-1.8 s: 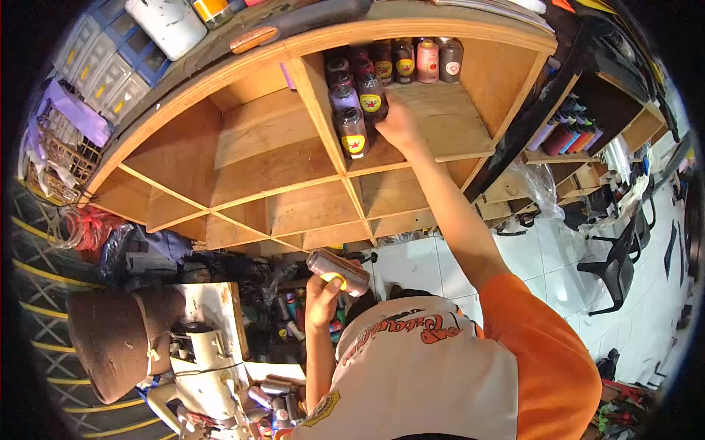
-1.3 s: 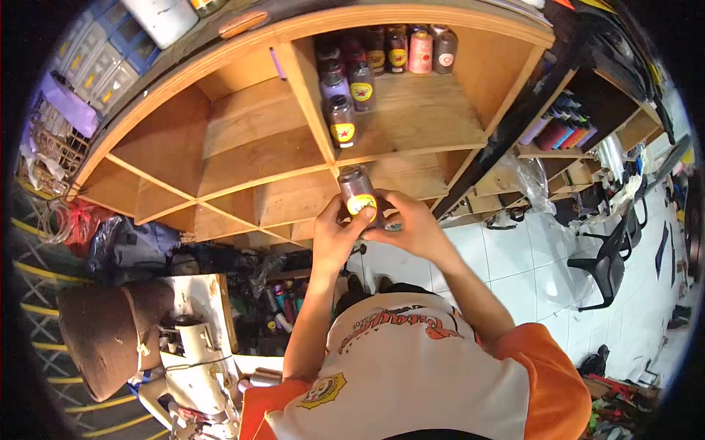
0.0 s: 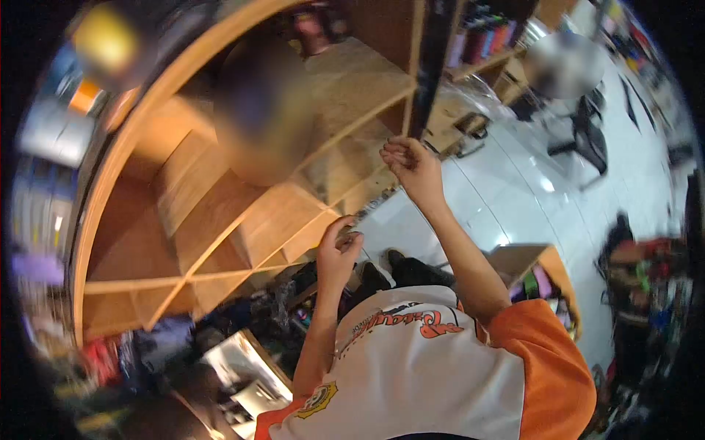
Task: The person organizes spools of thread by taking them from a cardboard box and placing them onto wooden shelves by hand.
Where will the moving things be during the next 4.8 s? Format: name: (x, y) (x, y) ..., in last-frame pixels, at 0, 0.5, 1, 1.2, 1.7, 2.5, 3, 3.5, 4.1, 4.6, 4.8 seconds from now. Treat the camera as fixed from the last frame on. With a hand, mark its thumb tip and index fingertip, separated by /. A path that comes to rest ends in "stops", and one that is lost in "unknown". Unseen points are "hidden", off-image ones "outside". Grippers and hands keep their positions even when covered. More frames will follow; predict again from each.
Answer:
white thread spool with black label: hidden (543, 353) (546, 355) (551, 350) (544, 349) (541, 358) (501, 343) (355, 317) (324, 282) (366, 263) (368, 269)
gray thread spool with yellow label: hidden (549, 358) (549, 358) (549, 358) (554, 359) (529, 345) (499, 329) (384, 287) (343, 249) (366, 229) (366, 236)
dark brown thread spool with yellow label: hidden (566, 340) (566, 340) (566, 340) (566, 340) (566, 340) (569, 335) (424, 192) (302, 64) (281, 58) (282, 57)
left hand: (362, 239)/(352, 220) (448, 268)/(459, 256) (508, 315)/(516, 306) (519, 334)/(526, 326) (529, 340)/(528, 330) (517, 352)/(524, 340) (473, 341)/(483, 323) (346, 325)/(364, 294) (331, 295)/(326, 266) (369, 279)/(353, 251) (372, 282)/(354, 253)
right hand: (389, 159)/(394, 140) (519, 321)/(525, 319) (531, 343)/(543, 340) (537, 352)/(547, 348) (555, 360)/(568, 360) (555, 348)/(550, 345) (571, 339)/(563, 334) (408, 205)/(420, 170) (302, 88)/(309, 62) (285, 76)/(292, 59) (278, 81)/(291, 57)

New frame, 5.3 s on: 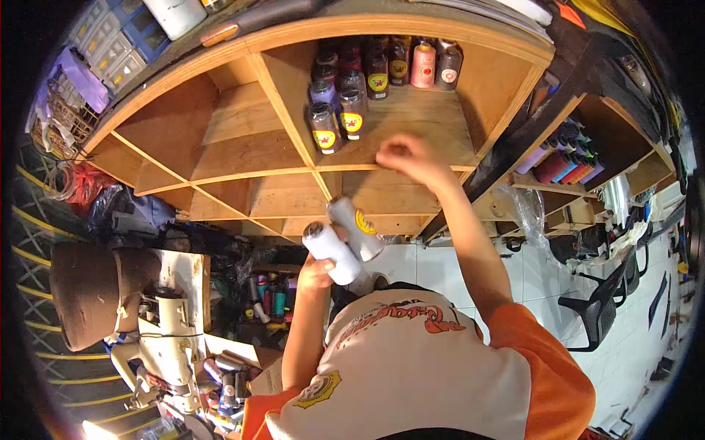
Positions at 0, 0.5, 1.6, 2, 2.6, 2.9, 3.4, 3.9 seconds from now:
white thread spool with black label: (332, 253) (349, 230) (318, 230) (334, 215) (370, 189) (371, 175) (396, 112) (382, 109)
gray thread spool with yellow label: (355, 228) (388, 204) (383, 82) stops
left hand: (328, 267)/(340, 235) (346, 244)/(358, 210) (316, 232)/(324, 213) (339, 214)/(343, 200) (398, 197)/(375, 184) (371, 181)/(369, 173) (353, 190)/(345, 166) (336, 211)/(330, 188)
right hand: (379, 158)/(385, 151) (386, 226)/(380, 219) (381, 111)/(394, 95) (387, 114)/(402, 98) (375, 219)/(376, 182) (371, 206)/(387, 176) (380, 132)/(401, 125) (367, 132)/(393, 112)

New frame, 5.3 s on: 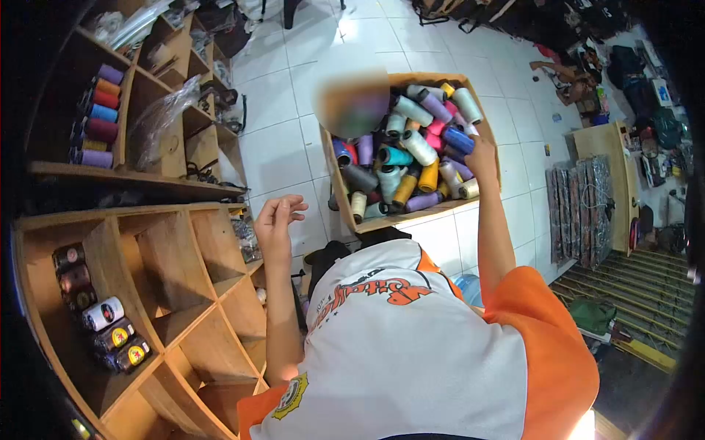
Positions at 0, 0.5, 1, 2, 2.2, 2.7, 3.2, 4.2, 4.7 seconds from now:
blue thread spool: (458, 140) (460, 141) (384, 193) (343, 239) (325, 266) (257, 319) (247, 358) (216, 310) (214, 295)
gray thread spool with yellow label: (452, 179) (452, 179) (452, 179) (348, 212) (327, 235) (254, 287) (237, 329) (210, 294) (210, 281)
dark blue thread spool: (340, 152) (340, 152) (340, 152) (339, 148) (318, 160) (231, 216) (79, 316) (72, 311) (67, 310)
left hand: (284, 200)/(294, 202) (384, 173)/(387, 175) (385, 177)/(383, 176) (343, 241)/(340, 216) (325, 269)/(318, 244) (252, 323)/(246, 300) (242, 364)/(230, 347) (213, 314)/(206, 312) (211, 299)/(204, 295)
right hand: (471, 154)/(469, 135) (465, 155)/(472, 150) (447, 165)/(457, 156) (339, 149)/(355, 151) (330, 147)/(335, 153) (242, 215)/(240, 201) (92, 303)/(82, 272) (94, 289)/(87, 285) (99, 299)/(79, 278)

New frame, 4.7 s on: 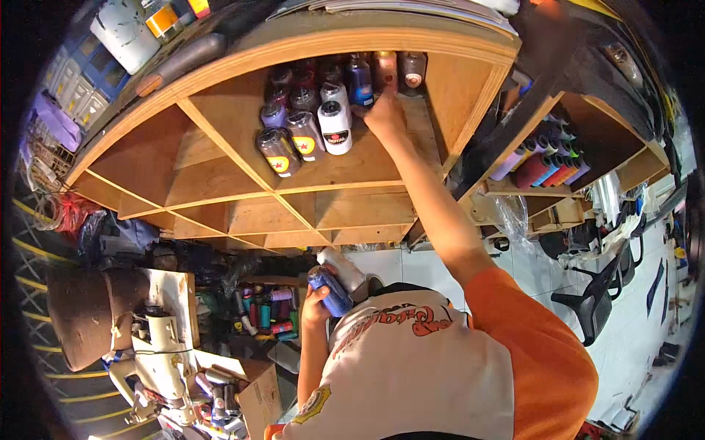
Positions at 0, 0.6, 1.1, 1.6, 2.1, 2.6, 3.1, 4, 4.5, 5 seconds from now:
blue thread spool: (329, 290) (328, 291) (326, 286) (328, 246) (328, 248) (317, 263) (315, 262) (352, 210) (371, 123) (365, 123)
gray thread spool with yellow label: (342, 269) (339, 270) (336, 262) (349, 207) (356, 208) (381, 110) (364, 104) (353, 95) stops
left hand: (327, 290)/(330, 270) (324, 288)/(327, 268) (324, 285)/(329, 263) (325, 242)/(326, 208) (317, 242)/(335, 205) (310, 253)/(321, 229) (312, 249)/(315, 232) (352, 214)/(346, 190) (346, 222)/(331, 195) (336, 237)/(331, 217)
right hand: (355, 109)/(387, 83) (368, 110)/(377, 95) (371, 113)/(385, 106) (375, 222)/(371, 195) (378, 215)/(361, 201) (374, 131)/(386, 109) (367, 122)/(381, 102) (362, 232)/(358, 201) (367, 145)/(389, 123) (372, 153)/(395, 131)

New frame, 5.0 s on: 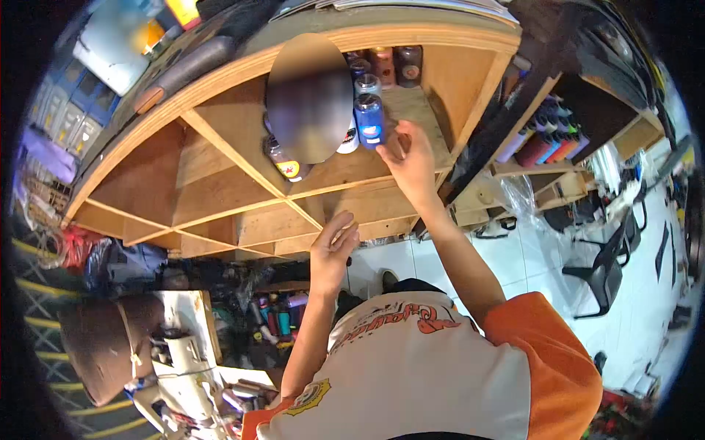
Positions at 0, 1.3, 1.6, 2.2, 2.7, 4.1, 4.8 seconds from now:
pale mint thread spool: hidden (448, 423) (424, 422) (376, 370) (185, 148) (225, 99) (225, 99)
teal thread spool: hidden (439, 412) (439, 412) (442, 410) (403, 356) (225, 226) (208, 104)
left hand: (356, 236)/(348, 216) (428, 401)/(434, 398) (414, 430)/(429, 413) (363, 383)/(380, 356) (192, 160)/(180, 142) (224, 255)/(220, 233) (216, 113)/(207, 104)
right hand: (381, 148)/(402, 124) (434, 423)/(447, 429) (429, 430)/(434, 422) (438, 412)/(456, 406) (406, 384)/(401, 363) (233, 262)/(246, 225) (365, 310)/(378, 295)

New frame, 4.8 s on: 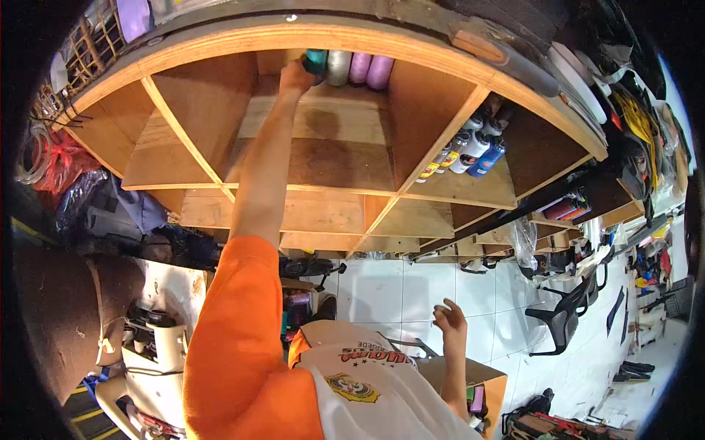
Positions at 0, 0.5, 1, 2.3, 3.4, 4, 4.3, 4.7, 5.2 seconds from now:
pale blue thread spool: (426, 411) (426, 411) (426, 411) (457, 366) (289, 71) (292, 68) (275, 66) stops
dark gray thread spool: (438, 395) (438, 395) (438, 395) hidden (438, 343) (425, 325) (396, 259) (268, 105) (267, 73)
left hand: (320, 75)/(309, 62) (315, 73)/(309, 77) (454, 372)/(463, 369) (480, 373)/(481, 361) (292, 54)/(277, 45) (294, 60)/(282, 54) (364, 232)/(359, 208) (282, 119)/(256, 109) (267, 82)/(259, 79)
right hand: (438, 313)/(443, 301) (453, 332)/(454, 324) (443, 418)/(446, 416) (432, 391)/(443, 395) (442, 348)/(440, 340) (429, 334)/(426, 322) (390, 271)/(401, 253) (321, 239)/(337, 197) (388, 313)/(393, 294)

